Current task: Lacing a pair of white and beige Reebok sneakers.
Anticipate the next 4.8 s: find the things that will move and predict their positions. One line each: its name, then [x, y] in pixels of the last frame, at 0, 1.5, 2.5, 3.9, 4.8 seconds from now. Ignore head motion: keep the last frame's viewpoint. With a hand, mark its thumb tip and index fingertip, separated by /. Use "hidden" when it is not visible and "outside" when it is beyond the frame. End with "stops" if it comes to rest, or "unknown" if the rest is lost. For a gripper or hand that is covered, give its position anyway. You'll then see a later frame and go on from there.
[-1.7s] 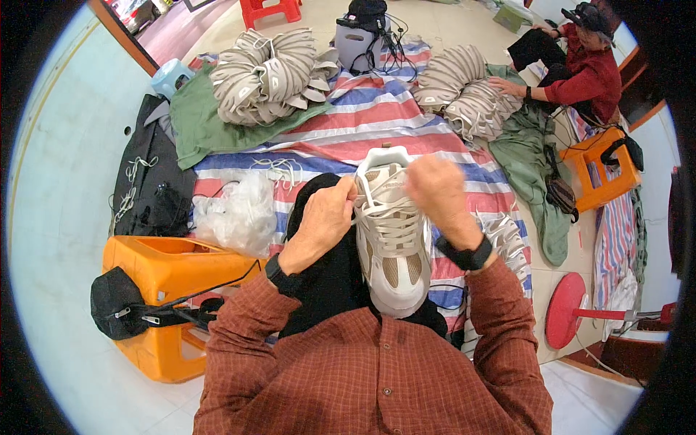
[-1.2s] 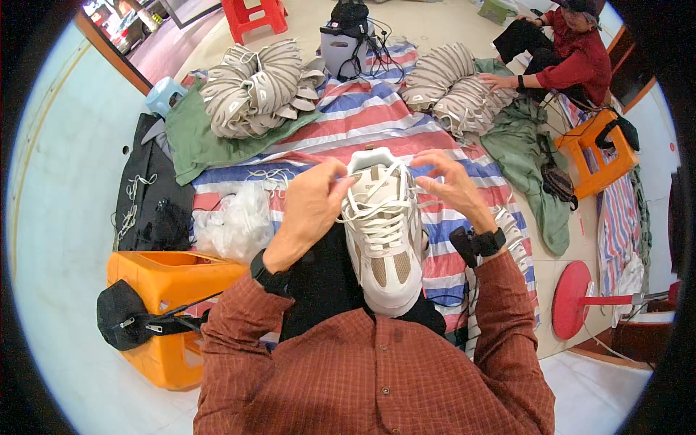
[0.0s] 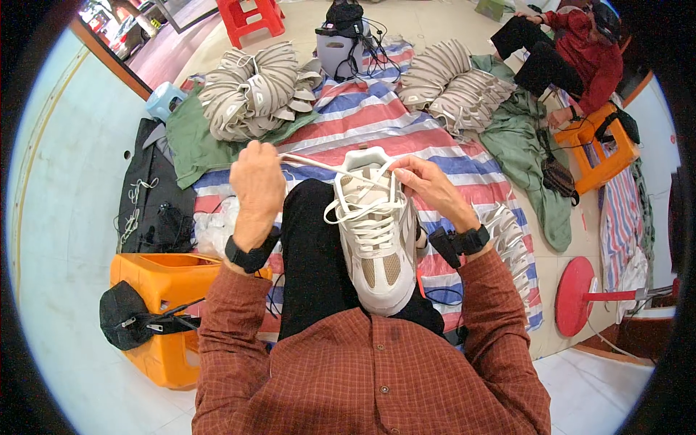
white and beige sneaker upper: [376, 234] [376, 232] [375, 232] [371, 233] [293, 212]
white and beige sneaker upper: hidden hidden hidden [411, 245] [379, 243]
left hand: [281, 158]/[275, 158] [339, 225]/[346, 209] [340, 222]/[342, 212] [350, 174]/[351, 173] [308, 163]/[319, 159]
right hand: [397, 172]/[390, 173] [408, 212]/[403, 200] [406, 241]/[405, 234] [421, 229]/[417, 222] [417, 228]/[409, 236]

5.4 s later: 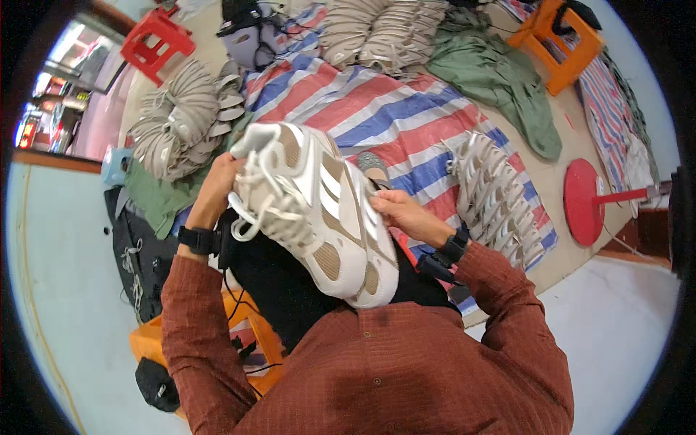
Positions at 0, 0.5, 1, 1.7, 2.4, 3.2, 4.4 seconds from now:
white and beige sneaker upper: [301, 207] [315, 221] [321, 219] [311, 222] [312, 222] [325, 222] [328, 222]
white and beige sneaker upper: [371, 239] [369, 243] [378, 240] [367, 250] [370, 246] [382, 250] [386, 224]
left hand: [250, 162]/[260, 159] [264, 184]/[262, 182] [262, 180]/[265, 177] [250, 184]/[248, 185] [260, 184]/[255, 184] [272, 180]/[260, 184] [258, 182]/[274, 183]
right hand: [370, 200]/[365, 209] [358, 200]/[355, 212] [368, 206]/[360, 219] [357, 208]/[349, 223] [360, 209]/[355, 224] [369, 205]/[358, 219] [384, 204]/[365, 207]

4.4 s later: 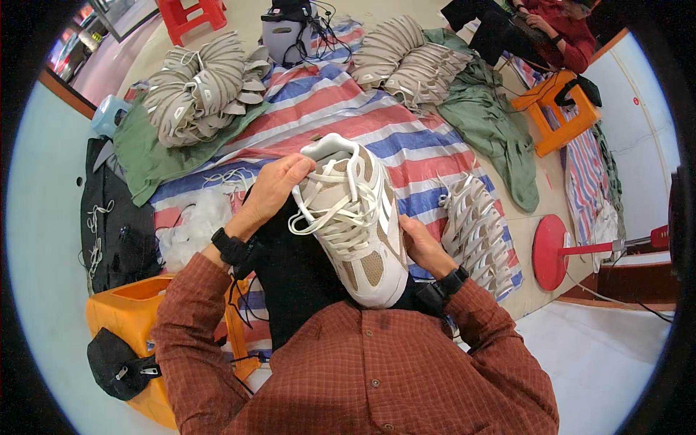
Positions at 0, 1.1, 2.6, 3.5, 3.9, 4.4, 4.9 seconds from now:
white and beige sneaker upper: [352, 220] [352, 219] [359, 218] [361, 218] [365, 213] [344, 129] [417, 162]
white and beige sneaker upper: [398, 234] hidden hidden hidden [405, 217] [378, 172] [435, 160]
left hand: [307, 161]/[311, 169] [319, 232]/[322, 165] [326, 226]/[327, 159] [329, 229]/[327, 164] [327, 227]/[318, 164] [312, 252]/[299, 196] [312, 253]/[307, 227]
right hand: [403, 215]/[380, 216] [387, 207]/[394, 160] [355, 169]/[351, 156] [404, 218]/[384, 213] [396, 213]/[376, 195] [402, 129]/[379, 119] [420, 164]/[420, 170]

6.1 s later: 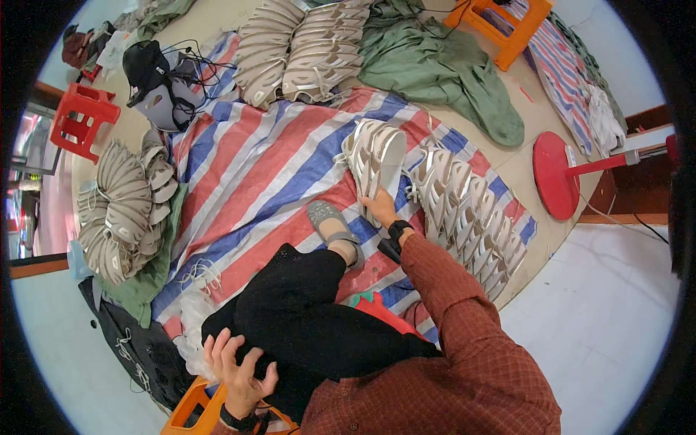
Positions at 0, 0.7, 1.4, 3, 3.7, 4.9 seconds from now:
nested white and beige sneaker uppers: [431, 185] [431, 185] [435, 188] [391, 219] [289, 375] [284, 365]
left hand: [269, 364]/[256, 356] [268, 364]/[255, 355] [271, 361]/[259, 353] [274, 358]/[262, 348] [234, 315]/[225, 297] [224, 317]/[224, 300]
right hand: [361, 197]/[367, 191] [373, 194]/[380, 187] [427, 200]/[440, 199] [438, 198]/[410, 184] [348, 284]/[328, 269] [329, 280]/[331, 274]

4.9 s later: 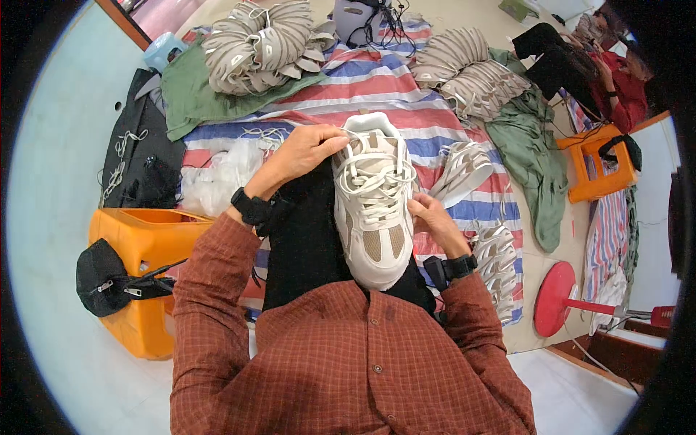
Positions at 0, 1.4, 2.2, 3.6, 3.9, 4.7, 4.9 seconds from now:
nested white and beige sneaker uppers: [374, 201] [377, 198] [377, 197] [378, 186] [379, 188] stops
left hand: [344, 143]/[346, 139] [346, 159]/[338, 169] [348, 171]/[343, 179] [390, 261]/[378, 265] [398, 273]/[386, 273] [350, 199]/[356, 186] [323, 188]/[314, 189]
right hand: [409, 200]/[403, 203] [424, 166]/[420, 171] [430, 180]/[435, 196] [364, 216]/[381, 217] [378, 235]/[391, 236] [363, 236]/[379, 242] [366, 233]/[376, 230]

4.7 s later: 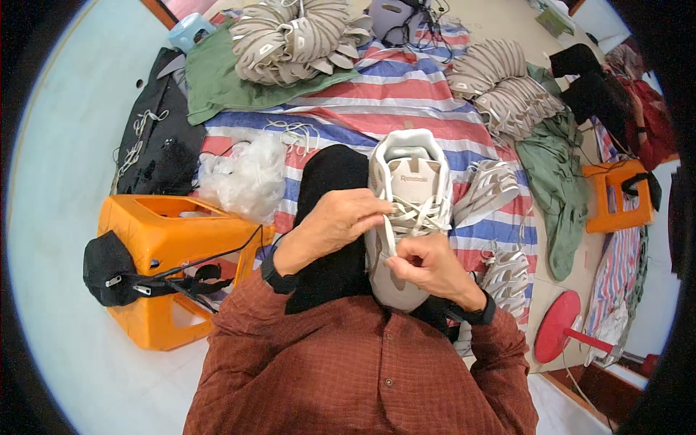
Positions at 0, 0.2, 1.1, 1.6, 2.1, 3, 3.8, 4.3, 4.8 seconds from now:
left hand: [380, 219]/[388, 206] [353, 203]/[342, 202] [364, 137]/[358, 125] [388, 206]/[386, 201] [386, 208]/[385, 202] [413, 346]/[407, 337] [396, 316]/[399, 322] [395, 345]/[396, 340] [421, 348]/[446, 323]
right hand: [389, 261]/[404, 267] [392, 256]/[402, 254] [454, 229]/[456, 217] [425, 191]/[434, 199] [423, 260]/[431, 261] [423, 224]/[424, 236] [395, 317]/[398, 313] [396, 317]/[404, 314] [558, 223]/[548, 236]

